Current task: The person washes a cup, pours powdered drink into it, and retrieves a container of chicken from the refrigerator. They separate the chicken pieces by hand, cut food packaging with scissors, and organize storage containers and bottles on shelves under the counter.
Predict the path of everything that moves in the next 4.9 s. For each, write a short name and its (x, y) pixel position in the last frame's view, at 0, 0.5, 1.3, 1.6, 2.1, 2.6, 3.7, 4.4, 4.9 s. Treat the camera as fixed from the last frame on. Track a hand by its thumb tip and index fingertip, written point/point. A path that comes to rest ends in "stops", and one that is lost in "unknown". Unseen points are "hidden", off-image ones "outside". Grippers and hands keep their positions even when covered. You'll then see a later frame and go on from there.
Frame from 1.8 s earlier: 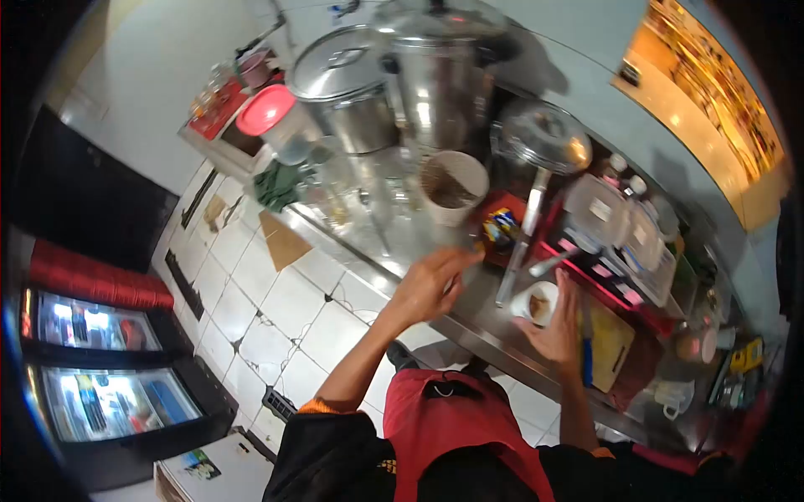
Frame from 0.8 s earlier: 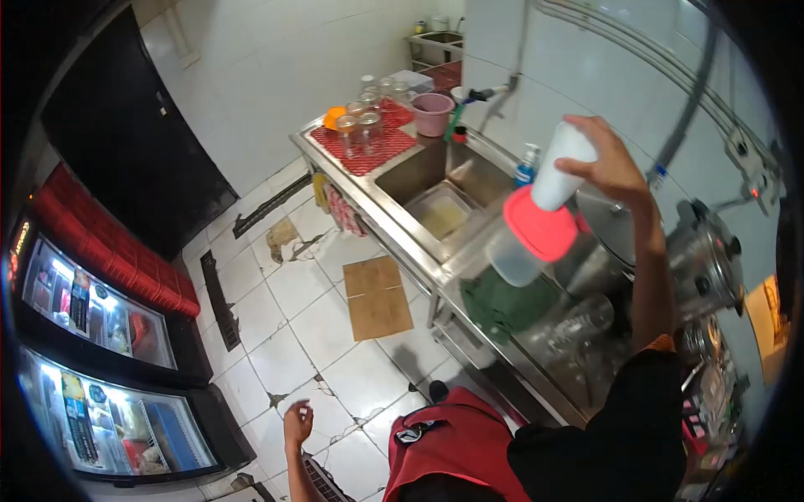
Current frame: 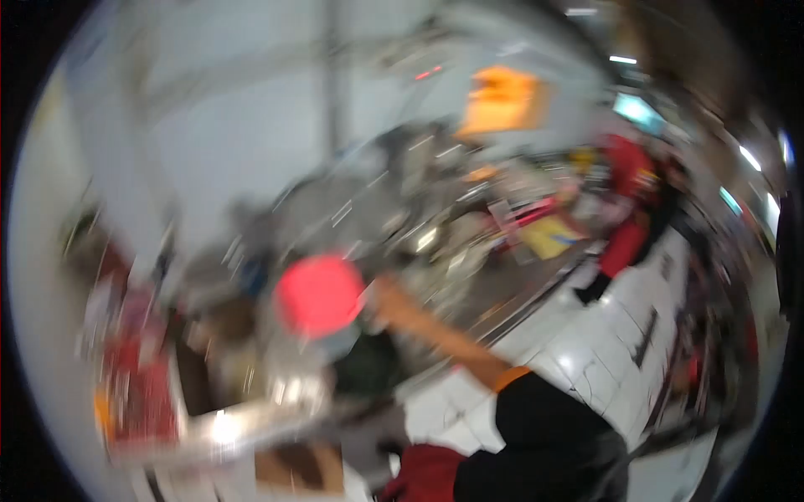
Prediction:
white plastic cup: (331, 380) (392, 311) hidden hidden hidden hidden hidden hidden hidden

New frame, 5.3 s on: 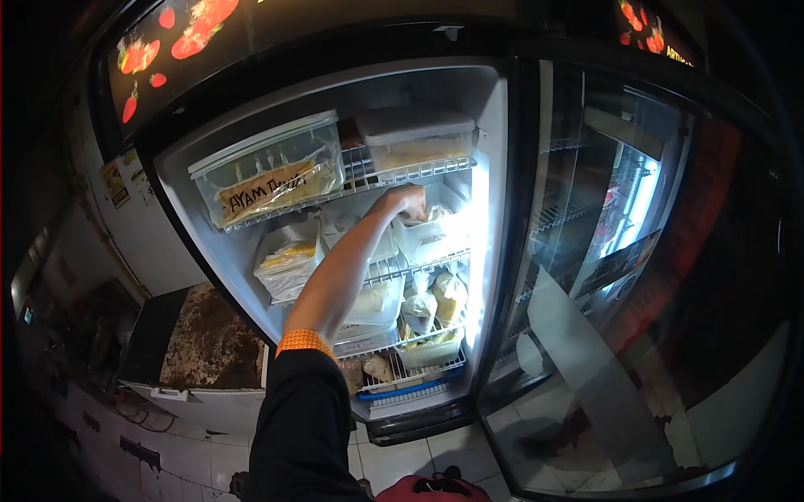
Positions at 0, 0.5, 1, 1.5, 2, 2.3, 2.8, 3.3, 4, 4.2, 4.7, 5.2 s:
small bag of yellow food: (427, 213) (421, 208) (303, 293) (225, 279) (223, 342) (235, 358) (234, 352) (238, 324) (259, 342) (266, 350) (277, 386) (244, 392)
clear plastic chicken container: (269, 176) (269, 176) (269, 176) (266, 174) (284, 227) (286, 235) (285, 229) (289, 230) (317, 217) (309, 215) (320, 236) (315, 254)
translucent container lid: (264, 142) (264, 142) (264, 142) (257, 143) (263, 183) (259, 198) (252, 188) (233, 183) (246, 159) (287, 141) (299, 142) (294, 149)
yellow marinated chicken thigh: hidden hidden hidden hidden hidden hidden hidden hidden hidden (248, 185) (260, 208) (254, 237)
small yellow marinated chicken piece: hidden hidden hidden hidden hidden hidden hidden hidden (244, 230) (244, 236) (255, 261) (251, 295)
large yellow marinated chicken piece: hidden hidden hidden hidden hidden hidden hidden hidden (310, 241) (307, 255) (319, 287) (307, 311)
left hand: (420, 221)/(415, 217) (414, 194)/(409, 197) (272, 271)/(294, 270) (188, 236)/(234, 240) (171, 281)/(233, 259) (193, 295)/(243, 271) (191, 282)/(243, 254) (201, 260)/(251, 247) (224, 285)/(254, 261) (222, 293)/(247, 272) (236, 329)/(263, 302) (215, 317)/(263, 311)

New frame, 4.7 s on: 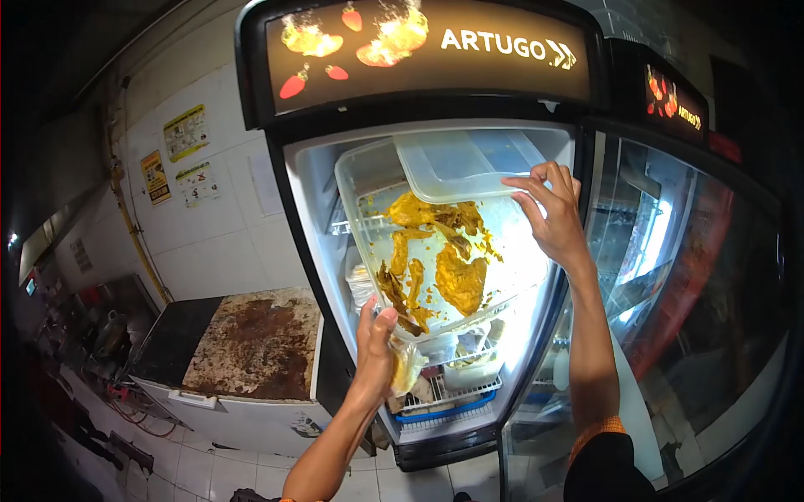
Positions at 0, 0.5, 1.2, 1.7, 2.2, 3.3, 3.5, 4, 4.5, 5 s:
small bag of yellow food: (406, 369) (385, 370) (381, 370) (418, 414) (436, 483) (440, 475) (439, 477) (439, 478) (445, 451) (448, 444)
clear plastic chicken container: (440, 245) (445, 257) (442, 264) (433, 322) (433, 392) (451, 387) (455, 389) (462, 392) (465, 382) (467, 380)
translucent container lid: (470, 166) (472, 170) (452, 143) (467, 143) (478, 148) stops
yellow marinated chicken thigh: (413, 211) (422, 231) (421, 225) (417, 300) (419, 382) (432, 379) (434, 383) (439, 385) (444, 363) (447, 358)
small yellow marinated chicken piece: (400, 255) (409, 279) (409, 276) (418, 342) (425, 420) (435, 417) (436, 419) (440, 420) hidden hidden
large yellow marinated chicken piece: (460, 279) (466, 291) (465, 285) (464, 334) (465, 411) (471, 409) (474, 412) (475, 416) (479, 394) (479, 386)
left hand: (387, 310)/(386, 296) (379, 294)/(406, 298) (378, 297)/(398, 299) (402, 360)/(402, 363) (420, 444)/(416, 436) (429, 438)/(427, 430) (430, 441)/(426, 438) (432, 446)/(428, 442) (428, 235)/(428, 227) (423, 227)/(424, 222)
right hand: (516, 197)/(510, 183) (522, 201)/(525, 175) (542, 169)/(528, 153) (509, 131)/(501, 123) (439, 212)/(435, 210) (386, 202)/(386, 203) (404, 192)/(400, 193) (420, 209)/(418, 205) (421, 210)/(420, 205) (425, 218)/(424, 215)

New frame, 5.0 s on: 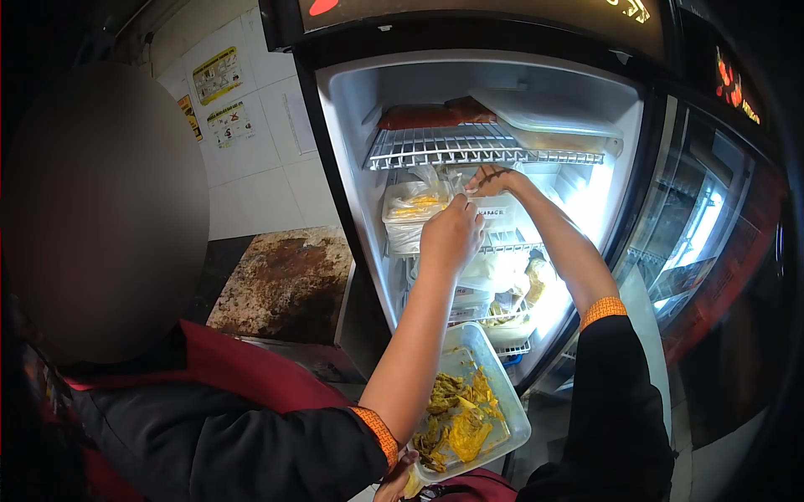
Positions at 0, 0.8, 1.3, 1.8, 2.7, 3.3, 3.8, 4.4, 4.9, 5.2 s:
glass refrigerator door: (678, 289) (678, 289) (678, 289) (678, 289) (678, 289) (621, 268) (492, 290) (474, 291) (471, 314) (471, 314)
small bag of yellow food: (412, 483) (413, 475) (421, 466) (415, 480) (412, 466) (418, 487) outside outside outside outside
clear plastic chicken container: (467, 404) (463, 399) (468, 402) (456, 406) (457, 402) (451, 432) (431, 434) (419, 446) outside outside
small bag of white food: (475, 188) (495, 177) (519, 294) (527, 278) (649, 457) (621, 383) (470, 278) (437, 236) hidden hidden
yellow marinated chicken thigh: (446, 392) (448, 389) (451, 387) (444, 397) (449, 391) (443, 426) (420, 425) (404, 442) outside outside
small yellow marinated chicken piece: hidden (435, 424) (440, 418) (433, 428) (436, 422) (441, 457) (422, 456) (419, 468) outside outside
large yellow marinated chicken piece: (467, 433) (469, 429) (470, 423) (466, 434) (464, 430) (471, 456) (447, 452) (443, 455) outside outside
left hand: (457, 222)/(459, 215) (419, 257)/(440, 249) (443, 313)/(456, 301) (421, 448)/(417, 434) (418, 440)/(420, 425) (437, 463)/(432, 449) (418, 485)/(414, 466) (427, 492)/(416, 481) outside outside
right hand: (470, 195)/(471, 188) (494, 162)/(485, 160) (513, 276)/(513, 282) (523, 261)/(519, 253) (674, 447)/(700, 435) (587, 385)/(634, 353) (445, 265)/(475, 235) (418, 231)/(429, 218) outside outside

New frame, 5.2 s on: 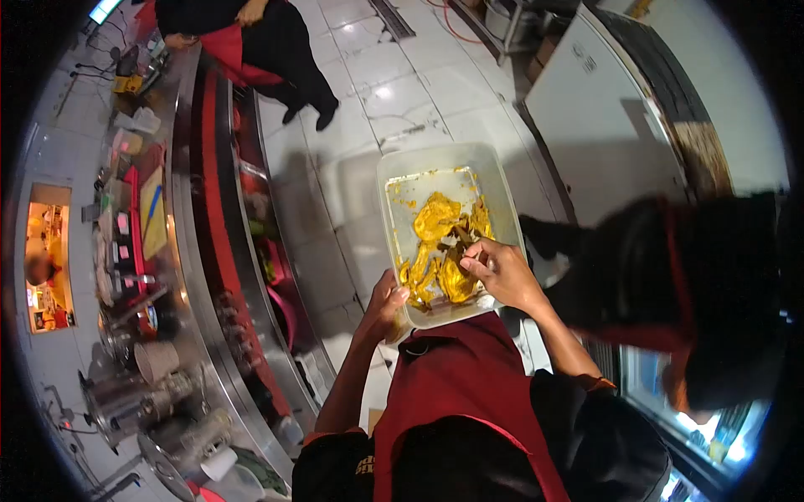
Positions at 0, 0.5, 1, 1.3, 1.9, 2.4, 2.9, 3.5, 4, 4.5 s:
small bag of yellow food: (396, 331) (354, 66) outside outside outside outside outside outside outside outside
clear plastic chicken container: (451, 233) (407, 20) outside outside outside outside outside outside outside outside
yellow marinated chicken thigh: (436, 217) (392, 15) outside outside outside outside outside outside hidden hidden
small yellow marinated chicken piece: (421, 261) (380, 33) outside outside outside outside outside outside outside outside
large yellow marinated chicken piece: (456, 277) (408, 37) outside outside outside outside outside outside outside outside
left hand: (406, 290)/(411, 271) (366, 39)/(373, 48) outside outside outside outside outside outside outside outside
right hand: (466, 264)/(473, 259) (404, 21)/(398, 11) outside outside outside outside outside outside outside outside

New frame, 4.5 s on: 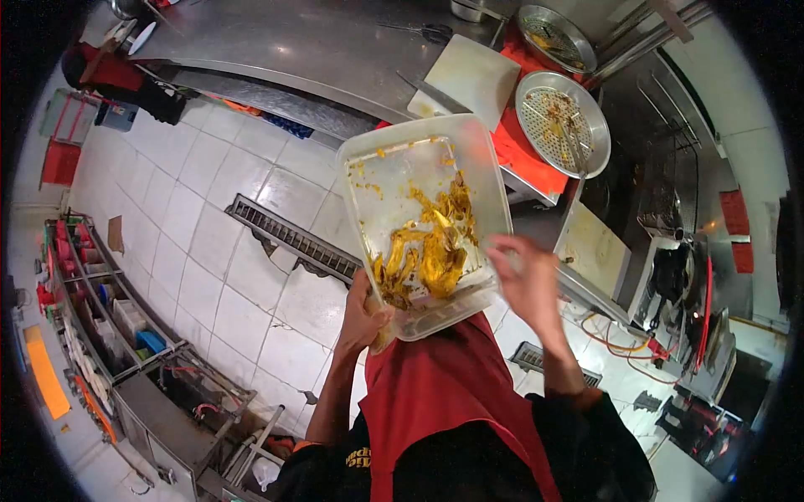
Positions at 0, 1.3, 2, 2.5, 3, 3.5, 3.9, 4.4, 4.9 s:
small bag of yellow food: (381, 338) (358, 346) (373, 336) (397, 340) (375, 360) (362, 356) (355, 353) (351, 352) (342, 364)
clear plastic chicken container: (427, 226) (435, 249) (433, 230) (439, 224) (418, 245) (406, 248) (397, 244) (393, 244) (400, 266)
small bag of white food: (513, 264) (491, 276) (607, 230) (594, 255) (537, 266) (468, 279) hidden hidden hidden
small yellow marinated chicken piece: (398, 248) (447, 235) (604, 221) hidden hidden hidden hidden hidden hidden
large yellow marinated chicken piece: (441, 262) (437, 294) (450, 275) (456, 263) (442, 273) (436, 281) (436, 281) (423, 284) (418, 302)
left hand: (395, 308)/(380, 262) (375, 314)/(382, 271) (379, 295)/(374, 269) (410, 301)/(392, 262) (392, 325)/(367, 280) (377, 325)/(358, 281) (361, 318)/(357, 279) (363, 321)/(346, 279) (360, 333)/(348, 295)
right hand: (492, 253)/(498, 238) (457, 240)/(456, 230) (611, 219)/(608, 219) (602, 223)/(593, 216) (430, 285)/(448, 246) (456, 288)/(456, 257) (457, 303)/(444, 251) (425, 307)/(427, 265) (422, 320)/(408, 298)

